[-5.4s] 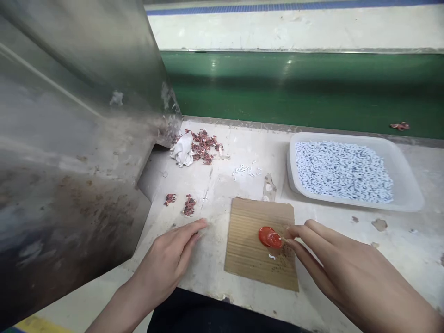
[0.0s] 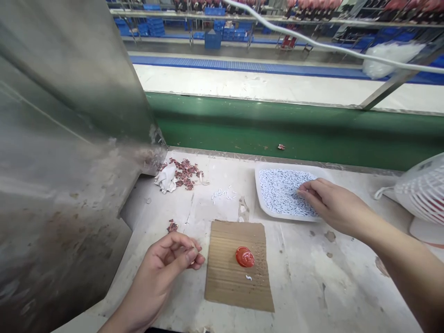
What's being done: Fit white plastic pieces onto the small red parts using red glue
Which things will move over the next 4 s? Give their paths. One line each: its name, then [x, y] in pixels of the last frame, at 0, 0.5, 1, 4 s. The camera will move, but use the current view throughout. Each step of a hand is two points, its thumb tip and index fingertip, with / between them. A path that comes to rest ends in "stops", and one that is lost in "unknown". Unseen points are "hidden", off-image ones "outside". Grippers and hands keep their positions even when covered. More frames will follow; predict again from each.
bunch of small red parts: [177, 269] [204, 259] hidden hidden
small white plastic piece: hidden hidden [247, 278] [255, 261]
left hand: [197, 247]/[192, 252] [278, 329]/[269, 286] [246, 278]/[250, 277] [180, 281]/[194, 271]

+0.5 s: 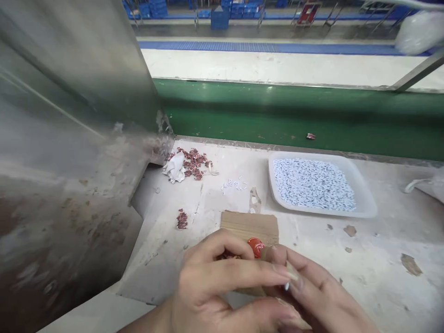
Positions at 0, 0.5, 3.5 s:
small white plastic piece: hidden [263, 272] [267, 254]
left hand: [308, 332]/[297, 286] [265, 273]/[269, 272] [190, 269]/[204, 261]

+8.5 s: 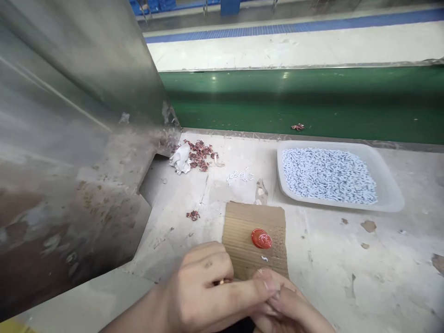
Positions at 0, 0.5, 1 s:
bunch of small red parts: [221, 282] [215, 290] [202, 237]
left hand: [260, 296]/[274, 291] outside [206, 244]/[215, 230]

